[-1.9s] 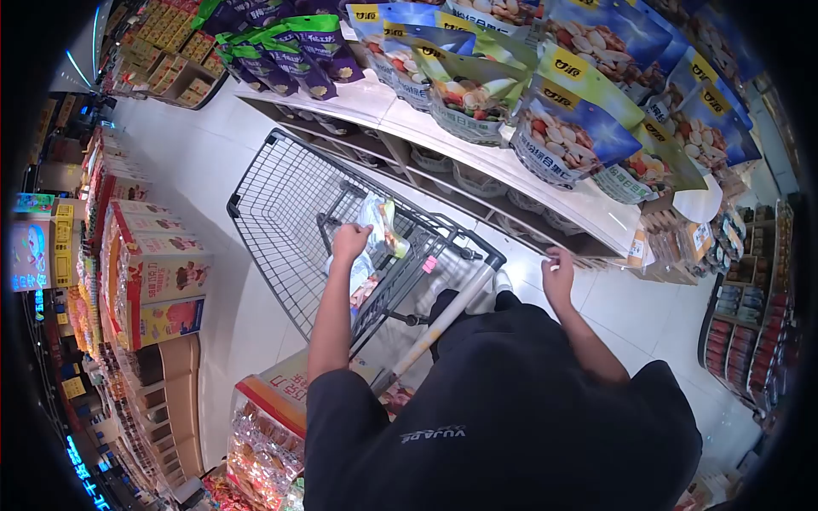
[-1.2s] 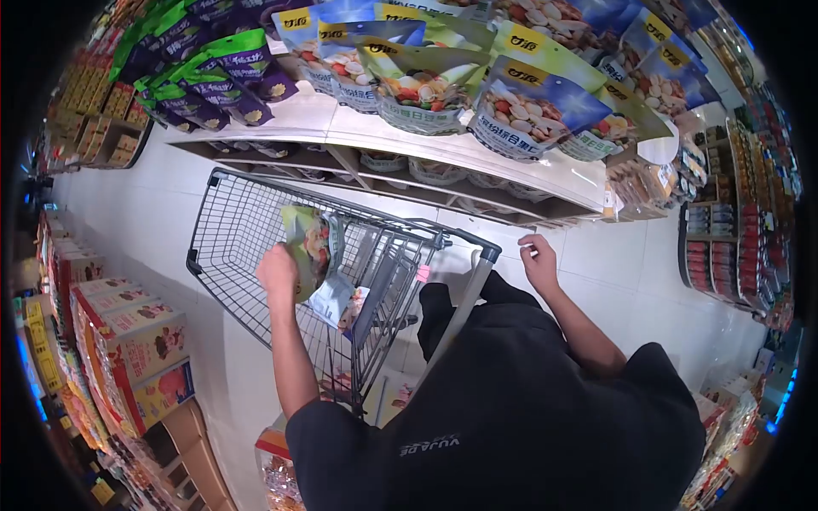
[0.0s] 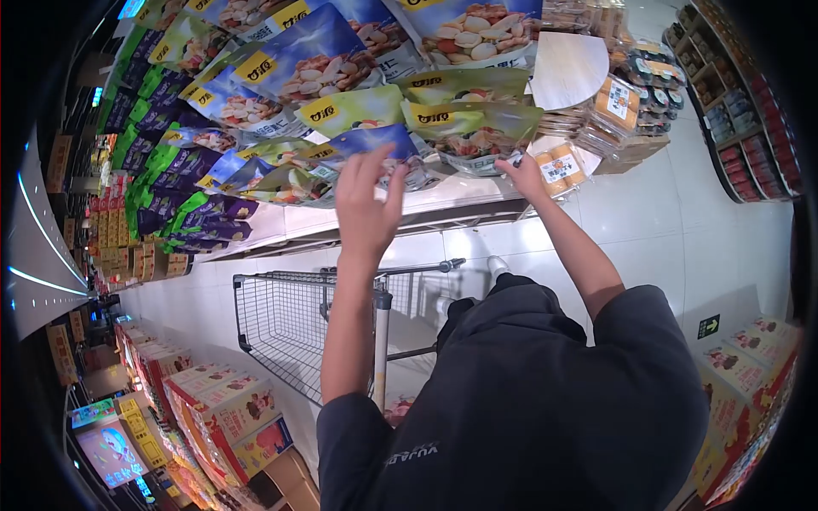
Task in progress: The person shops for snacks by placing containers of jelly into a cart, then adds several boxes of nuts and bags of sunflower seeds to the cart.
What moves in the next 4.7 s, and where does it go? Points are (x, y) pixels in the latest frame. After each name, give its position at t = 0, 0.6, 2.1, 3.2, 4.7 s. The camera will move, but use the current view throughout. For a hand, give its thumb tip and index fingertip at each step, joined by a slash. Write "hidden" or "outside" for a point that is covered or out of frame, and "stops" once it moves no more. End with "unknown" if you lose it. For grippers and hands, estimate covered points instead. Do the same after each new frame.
blue bag of mixed nuts: (345, 346) (345, 346) (254, 330) (328, 177) (327, 189)
left hand: (399, 171)/(394, 149) (329, 359)/(332, 362) (237, 351)/(233, 345) (279, 180)/(284, 166) (307, 345)/(301, 331)
right hand: (496, 163)/(505, 154) (459, 231)/(459, 229) (334, 319)/(334, 312) (372, 219)/(367, 213) (299, 349)/(299, 345)

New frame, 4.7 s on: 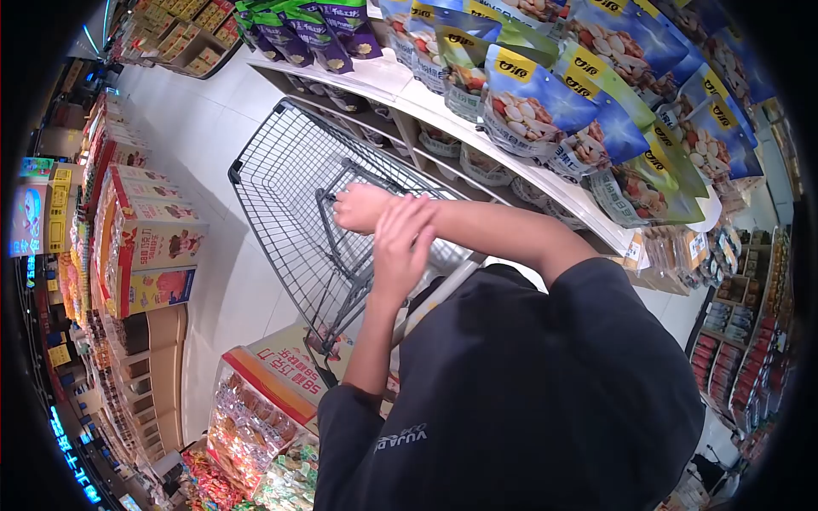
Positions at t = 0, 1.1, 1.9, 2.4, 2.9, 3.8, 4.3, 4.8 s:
metal shopping cart: (335, 217) (275, 194) (238, 166) (213, 166) (198, 155) (175, 128) (161, 115) (153, 104)
left hand: (430, 229)/(434, 210) (375, 203)/(367, 209) (286, 139)/(281, 150) (235, 142)/(236, 151) (211, 126)/(213, 137) (174, 117)/(174, 123) (162, 144)/(165, 144) (154, 127)/(155, 129)
right hand: (351, 221)/(354, 216) (282, 259)/(300, 261) (243, 218)/(257, 217) (222, 197)/(232, 196) (206, 178)/(214, 177) (179, 140)/(185, 139) (185, 107)/(186, 104) (172, 92)/(172, 93)

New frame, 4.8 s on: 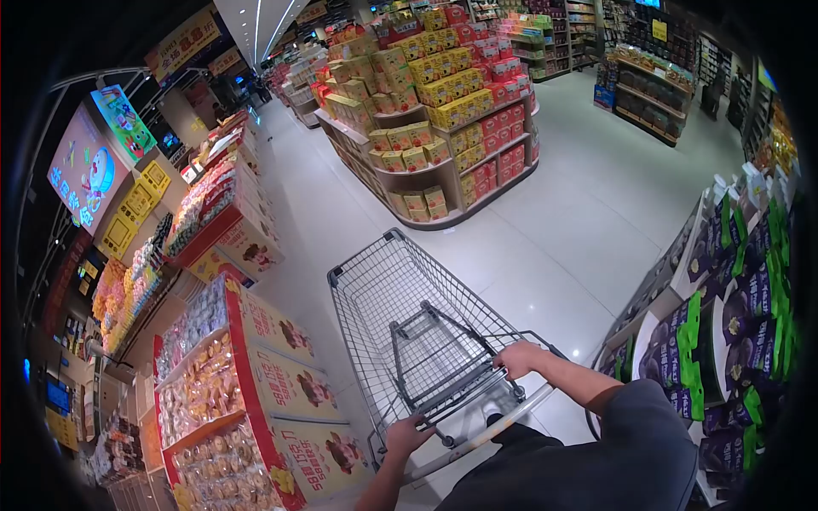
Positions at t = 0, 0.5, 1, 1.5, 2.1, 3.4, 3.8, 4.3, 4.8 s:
metal shopping cart: (415, 332) (372, 273) (349, 231) (327, 201) (311, 187) (302, 164) (298, 164) (296, 160) (294, 158)
left hand: (436, 429)/(424, 418) (370, 339)/(360, 333) (334, 269)/(328, 266) (316, 219)/(311, 221) (301, 196)/(297, 198) (285, 172)/(282, 173) (284, 170)/(280, 172) (279, 166)/(276, 168) (272, 165)/(273, 165)
right hand: (508, 374)/(496, 365) (430, 298)/(425, 288) (387, 237)/(384, 233) (358, 189)/(355, 189) (335, 169)/(333, 170) (312, 152)/(311, 152) (308, 150)/(307, 149) (300, 148)/(303, 147) (291, 148)/(295, 150)

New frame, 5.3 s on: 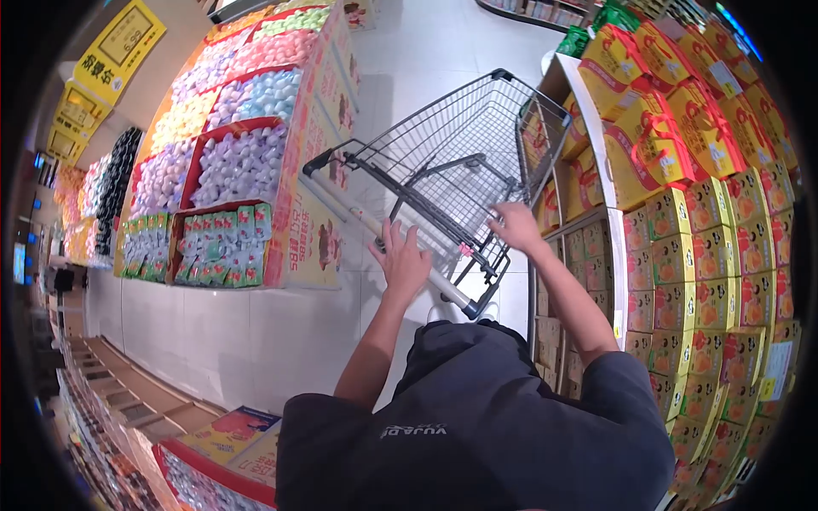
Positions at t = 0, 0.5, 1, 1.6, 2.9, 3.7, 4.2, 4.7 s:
metal shopping cart: (441, 179) (437, 169) (430, 172) (440, 150) stops
left hand: (422, 254)/(411, 231) (360, 215)/(370, 194) (425, 261)/(417, 227) (465, 276)/(472, 235) (520, 296)/(529, 271) (537, 262)/(539, 250) (512, 240)/(523, 233) (520, 234)/(529, 221)
right hand: (489, 224)/(493, 208) (454, 247)/(452, 233) (486, 256)/(483, 247) (481, 258)/(478, 229) (526, 279)/(526, 275) (544, 229)/(549, 232) (530, 194)/(533, 201) (521, 188)/(529, 198)

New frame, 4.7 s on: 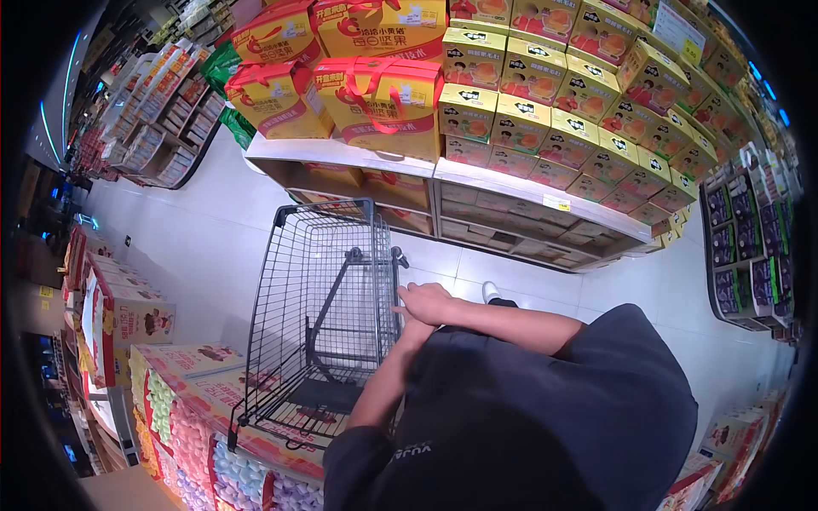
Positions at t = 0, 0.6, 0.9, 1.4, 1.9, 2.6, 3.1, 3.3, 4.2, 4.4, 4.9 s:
metal shopping cart: (320, 319) (320, 319) (320, 319) (314, 320) (352, 339) (365, 352) (369, 354) (364, 351) (373, 340) (372, 341) (366, 341)
small yellow snack box: (468, 112) (468, 112) (468, 112) (468, 112) (459, 113) (428, 226) (404, 242) (410, 238) (403, 235) stops
left hand: (441, 310)/(428, 290) (450, 292)/(433, 269) (377, 268)/(348, 267) (388, 313)/(367, 314) (426, 325)/(418, 329) (459, 335)/(448, 337) (471, 337)/(458, 349) (474, 339)/(459, 350) (471, 333)/(456, 340) (469, 333)/(454, 340) (465, 328)/(451, 337)
right hand: (397, 310)/(407, 297) (432, 285)/(432, 279) (480, 225)/(473, 215) (518, 129)/(515, 119) (477, 118)/(481, 99) (443, 223)/(427, 183) (409, 262)/(407, 230) (415, 256)/(413, 228) (520, 128)/(522, 102) stops

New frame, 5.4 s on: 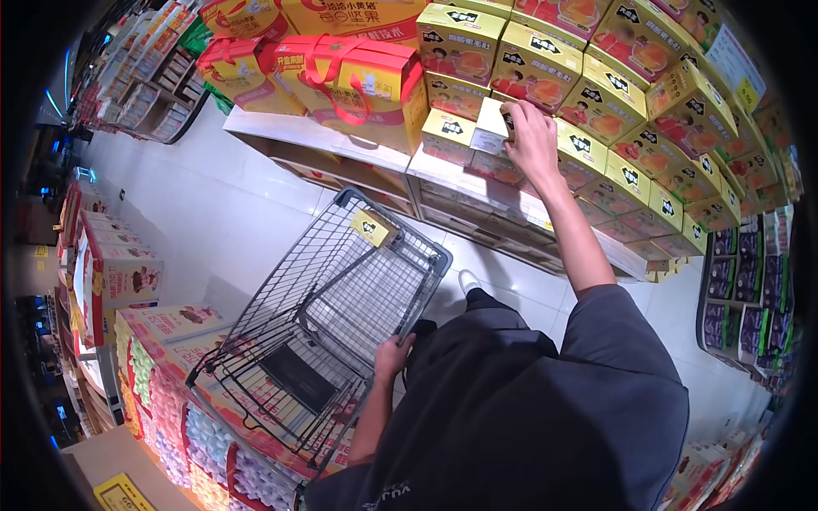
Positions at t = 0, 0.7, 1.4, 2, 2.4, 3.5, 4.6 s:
metal shopping cart: (326, 326) (318, 335) (322, 335) (329, 329) (331, 325) (316, 314) (310, 333)
small yellow snack box: (497, 129) (375, 247) (395, 247) stops
left hand: (413, 336)/(403, 344) (415, 335)/(405, 345) (421, 342)/(409, 349) (416, 337)/(404, 342) (409, 332)/(399, 337) (396, 322)/(387, 331) (399, 322)/(393, 329)
right hand: (510, 142)/(508, 108) (393, 260)/(394, 228) (395, 260)/(400, 235) (429, 283)/(435, 275) (417, 281)/(429, 278) (407, 267)/(395, 260) (574, 175)/(582, 139)

